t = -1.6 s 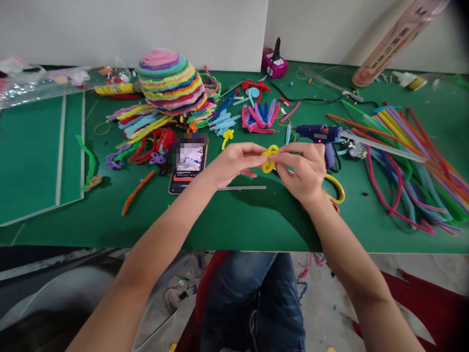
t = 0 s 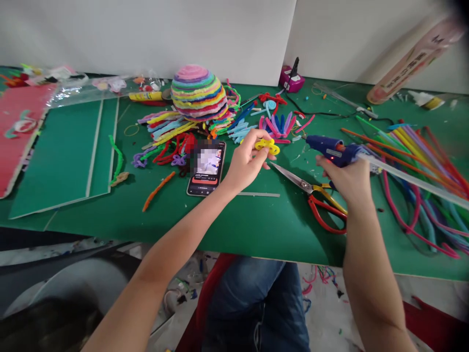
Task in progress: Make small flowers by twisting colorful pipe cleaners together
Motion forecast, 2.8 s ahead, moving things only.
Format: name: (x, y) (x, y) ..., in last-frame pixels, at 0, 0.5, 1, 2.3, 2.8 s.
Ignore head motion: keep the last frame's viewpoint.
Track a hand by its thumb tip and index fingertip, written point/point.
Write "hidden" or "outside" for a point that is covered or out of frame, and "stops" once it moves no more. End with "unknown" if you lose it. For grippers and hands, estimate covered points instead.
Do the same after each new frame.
yellow pipe cleaner flower: (267, 147) (257, 153) (247, 150) (257, 150) (264, 152)
blue hot glue gun: (336, 152) (327, 157) (389, 134) (343, 149) (334, 156)
short light blue pipe cleaner piece: (297, 138) (280, 144) (264, 146) hidden hidden
left hand: (270, 148)/(271, 138) (275, 155)/(272, 148) (257, 149)/(257, 147) (255, 151)/(263, 148) (266, 148)/(270, 151)
right hand: (317, 156)/(322, 160) (306, 168)/(311, 170) (355, 147)/(358, 145) (316, 154)/(318, 158) (307, 162)/(314, 163)

